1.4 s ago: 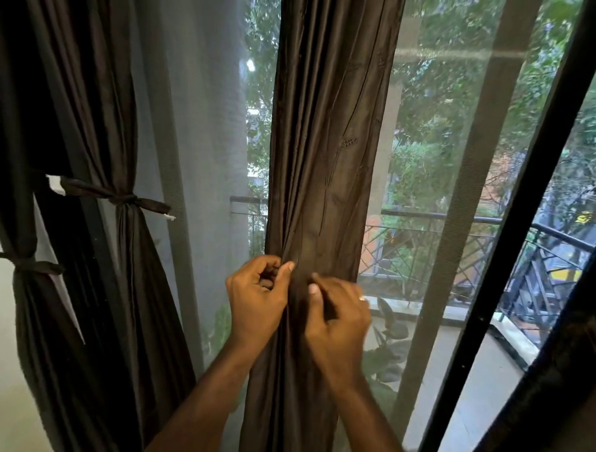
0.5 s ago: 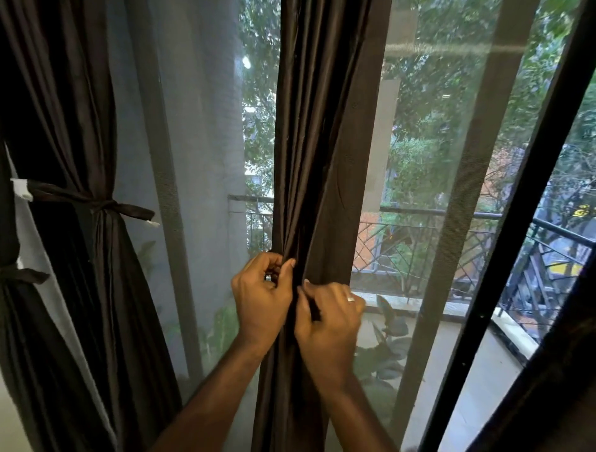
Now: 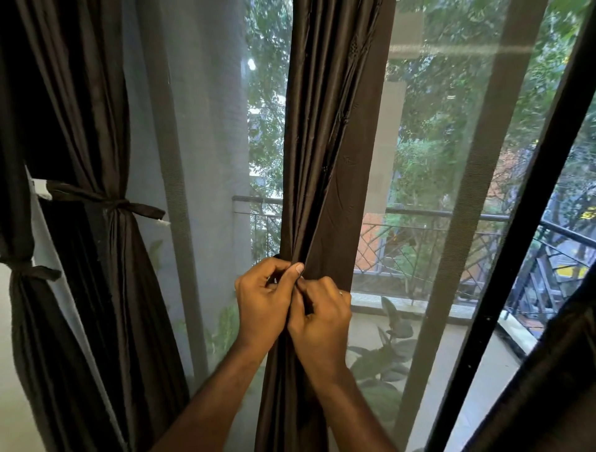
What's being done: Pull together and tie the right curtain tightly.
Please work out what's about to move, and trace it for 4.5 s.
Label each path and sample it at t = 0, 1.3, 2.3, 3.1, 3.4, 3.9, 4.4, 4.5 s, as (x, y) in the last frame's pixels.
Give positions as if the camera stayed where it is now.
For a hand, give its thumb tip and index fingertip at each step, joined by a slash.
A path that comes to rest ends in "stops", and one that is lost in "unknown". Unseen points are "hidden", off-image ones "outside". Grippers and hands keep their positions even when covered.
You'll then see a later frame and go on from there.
dark brown curtain: (315, 214) (301, 212) (300, 207) (298, 209) (293, 210) (275, 206) (286, 209) (290, 208)
left hand: (300, 263)/(298, 269) (285, 265)/(287, 276) (265, 257)/(276, 244) (273, 258)/(272, 261) (277, 260)/(275, 270) (265, 262)/(266, 263) (252, 250)/(249, 254) (264, 252)/(260, 258)
right hand: (300, 288)/(296, 292) (298, 290)/(291, 278) (334, 277)/(333, 270) (315, 286)/(313, 290) (290, 285)/(288, 281) (301, 271)/(308, 254) (306, 281)/(316, 278) (306, 289)/(310, 280)

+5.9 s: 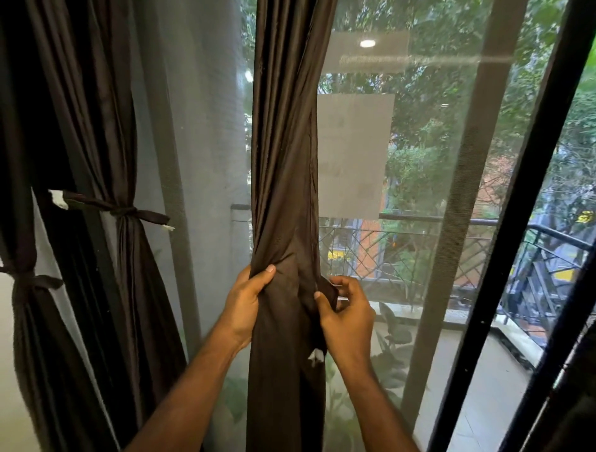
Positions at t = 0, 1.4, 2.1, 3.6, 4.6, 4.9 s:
dark brown curtain: (285, 219) (287, 220) (292, 228) (288, 264) (298, 260) (296, 255)
brown fabric tieback with white tips: (328, 291) (296, 289) (282, 296) (287, 290) (299, 295) (296, 296)
left hand: (273, 270)/(280, 256) (280, 273)/(260, 291) (273, 293)/(280, 296) (284, 290)/(285, 304) (297, 294)/(293, 303) (294, 291)/(290, 295)
right hand: (316, 294)/(328, 280) (288, 292)/(289, 301) (283, 294)/(270, 293) (295, 305)/(289, 288) (307, 298)/(299, 297) (309, 294)/(301, 286)

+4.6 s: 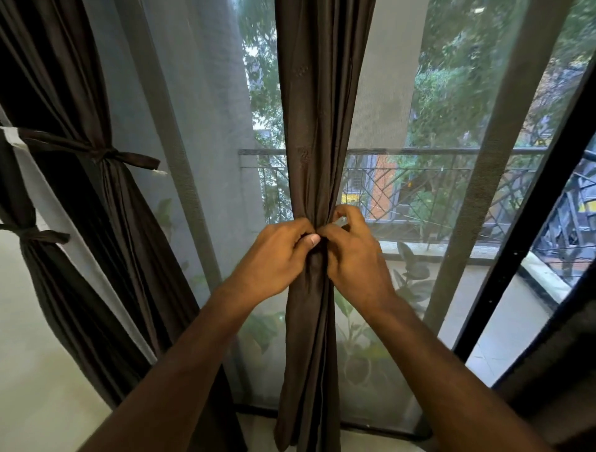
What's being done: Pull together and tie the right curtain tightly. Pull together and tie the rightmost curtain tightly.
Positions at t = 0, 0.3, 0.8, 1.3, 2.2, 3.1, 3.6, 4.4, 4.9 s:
dark brown curtain: (315, 191) (312, 186) (305, 186) (313, 177) (310, 174) outside stops
brown fabric tieback with white tips: (318, 231) (314, 232) (307, 233) (314, 215) (329, 215) (400, 201) hidden hidden hidden
left hand: (315, 232)/(311, 242) (311, 229)/(307, 234) (303, 222)/(301, 240) (293, 203)/(294, 214) (297, 180)/(289, 191) outside unknown
right hand: (326, 236)/(316, 235) (329, 232)/(319, 224) (303, 239)/(307, 257) (323, 221)/(335, 248) (336, 224)/(344, 229) outside unknown

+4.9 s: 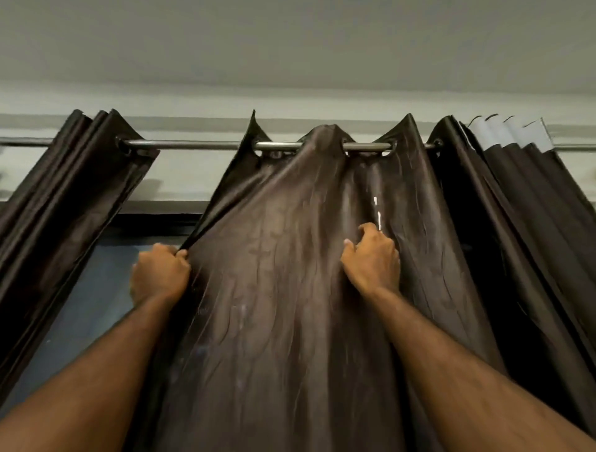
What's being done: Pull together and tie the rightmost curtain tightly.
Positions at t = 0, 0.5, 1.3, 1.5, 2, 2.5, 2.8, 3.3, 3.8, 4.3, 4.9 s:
dark brown curtain: (326, 289) (357, 300) (344, 303) (361, 303) (379, 301) (372, 302) (354, 299) (364, 302) (378, 300) (317, 296) (307, 305)
left hand: (184, 252)/(181, 254) (272, 260)/(268, 263) (224, 265)/(217, 283) (258, 260)/(250, 280) (299, 262)/(293, 282) (286, 273)/(280, 273) (273, 268)/(270, 271) (283, 273)/(279, 286) (298, 277)/(278, 294) (282, 277)/(269, 294) (288, 290)/(281, 299)
right hand: (345, 238)/(360, 229) (305, 239)/(334, 236) (272, 253)/(269, 254) (275, 255)/(278, 251) (302, 270)/(292, 264) (383, 252)/(428, 238) (343, 257)/(341, 248) (283, 260)/(274, 260) (380, 258)/(413, 243) (283, 264)/(281, 265) (308, 262)/(314, 248)

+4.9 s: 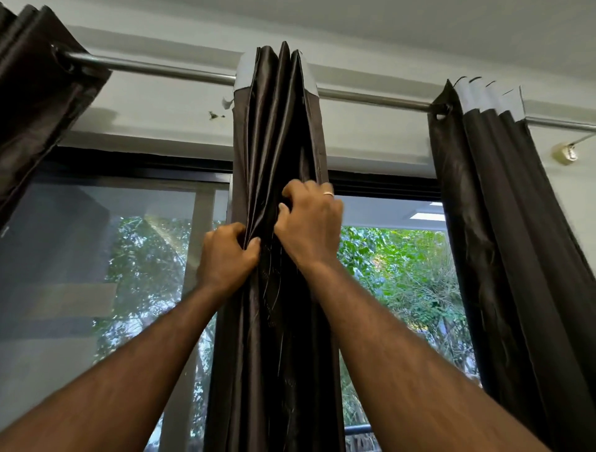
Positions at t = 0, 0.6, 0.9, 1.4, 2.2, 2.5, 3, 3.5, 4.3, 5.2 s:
dark brown curtain: (277, 247) (256, 285) (251, 384) outside outside outside outside outside outside outside
left hand: (258, 236)/(250, 245) (264, 261)/(254, 275) (248, 402)/(255, 389) outside outside outside outside outside outside outside
right hand: (281, 208)/(287, 194) (269, 289)/(277, 252) (258, 419)/(277, 376) outside outside outside outside outside outside outside

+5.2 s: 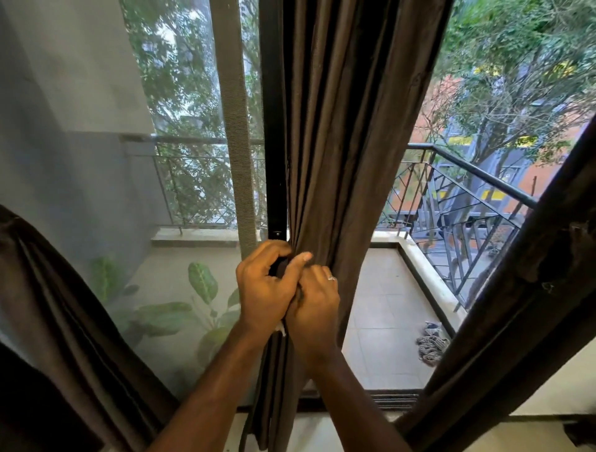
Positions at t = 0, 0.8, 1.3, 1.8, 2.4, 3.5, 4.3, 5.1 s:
dark brown curtain: (331, 200) (310, 189) (317, 185) (308, 187) (299, 189) (296, 193) (281, 192) (279, 191)
left hand: (299, 251)/(291, 259) (252, 234)/(249, 249) (245, 232)/(242, 247) (275, 240)/(271, 255) (265, 237)/(260, 252) (257, 241)/(251, 256) stops
right hand: (297, 274)/(290, 278) (317, 253)/(354, 240) (338, 244)/(376, 236) (311, 269)/(311, 261) (296, 267)/(295, 252) (333, 257)/(338, 251) (303, 254)/(312, 238) (273, 266)/(272, 257)

